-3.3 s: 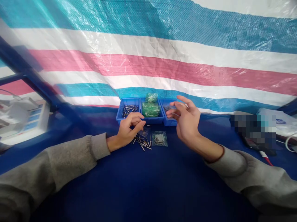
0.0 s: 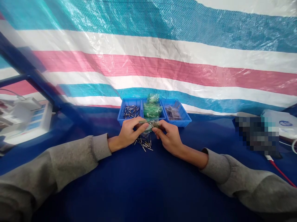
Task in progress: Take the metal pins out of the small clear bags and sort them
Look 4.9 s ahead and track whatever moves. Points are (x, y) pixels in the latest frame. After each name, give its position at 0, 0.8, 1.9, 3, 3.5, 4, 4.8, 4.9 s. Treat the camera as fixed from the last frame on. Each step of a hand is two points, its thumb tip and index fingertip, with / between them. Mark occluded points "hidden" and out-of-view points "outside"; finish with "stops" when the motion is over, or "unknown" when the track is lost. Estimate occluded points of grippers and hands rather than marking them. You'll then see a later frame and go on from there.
right hand: (153, 128)/(156, 133) (153, 127)/(158, 135) (153, 128)/(154, 130) (156, 127)/(154, 130) (156, 127)/(155, 129) (157, 127)/(157, 130) (153, 129)/(152, 129) (155, 126)/(154, 127)

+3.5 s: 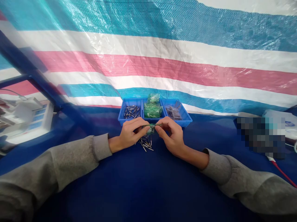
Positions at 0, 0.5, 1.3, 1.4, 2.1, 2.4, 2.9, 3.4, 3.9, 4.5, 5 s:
small clear greenish bag of pins: (151, 128) (152, 129) (150, 129) (150, 128) (153, 100) stops
left hand: (150, 128)/(150, 128) (150, 128)/(150, 128) (149, 128)/(149, 127) (147, 126)/(147, 122) (145, 123)/(147, 124) (143, 123)/(145, 122) (141, 121)/(143, 120) (141, 121)/(144, 120) (142, 122)/(144, 121) (142, 122)/(145, 121) (153, 131)/(150, 129)
right hand: (157, 126)/(157, 128) (158, 127)/(158, 130) (155, 129)/(154, 129) (156, 126)/(155, 127) (160, 102)/(156, 105) (154, 101)/(151, 100) (150, 136)/(151, 137) (151, 148)/(156, 147) (155, 138)/(155, 139) (156, 134)/(156, 136) (160, 122)/(160, 123)

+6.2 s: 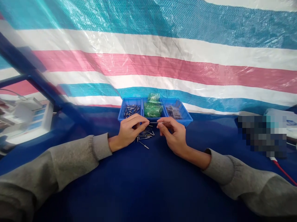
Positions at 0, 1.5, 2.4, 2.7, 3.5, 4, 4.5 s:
right hand: (159, 124)/(157, 124) (157, 129)/(155, 134) (156, 132)/(154, 135) (155, 132)/(155, 137) (156, 132)/(157, 134) (157, 130)/(155, 129) (158, 129)/(155, 129)

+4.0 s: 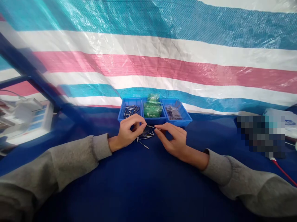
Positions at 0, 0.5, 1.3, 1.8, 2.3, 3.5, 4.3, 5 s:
thin metal pin: (150, 126) (150, 126) (150, 125) (151, 125) (151, 125) (150, 126) (151, 126) (147, 122)

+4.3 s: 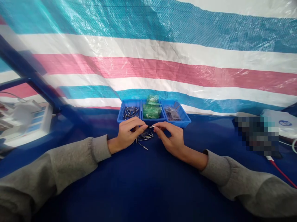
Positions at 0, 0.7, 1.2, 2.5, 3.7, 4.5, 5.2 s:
thin metal pin: (150, 126) (147, 122) (143, 121) (151, 126) hidden hidden hidden
left hand: (147, 126)/(147, 127) (141, 122)/(146, 121) (142, 123)/(147, 119) (148, 128)/(147, 125) (145, 124)/(143, 126) (145, 125)/(141, 129) (150, 128)/(150, 126)
right hand: (156, 128)/(153, 127) (153, 129)/(153, 132) (153, 128)/(153, 133) (157, 127)/(155, 130) (151, 135)/(150, 135) (151, 130)/(151, 131) (158, 125)/(154, 126)

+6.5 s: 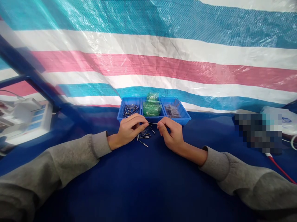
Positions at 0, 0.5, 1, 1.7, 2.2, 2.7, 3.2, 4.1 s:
right hand: (160, 123)/(160, 132) (159, 124)/(157, 129) (157, 124)/(152, 123) (157, 124)/(153, 125) stops

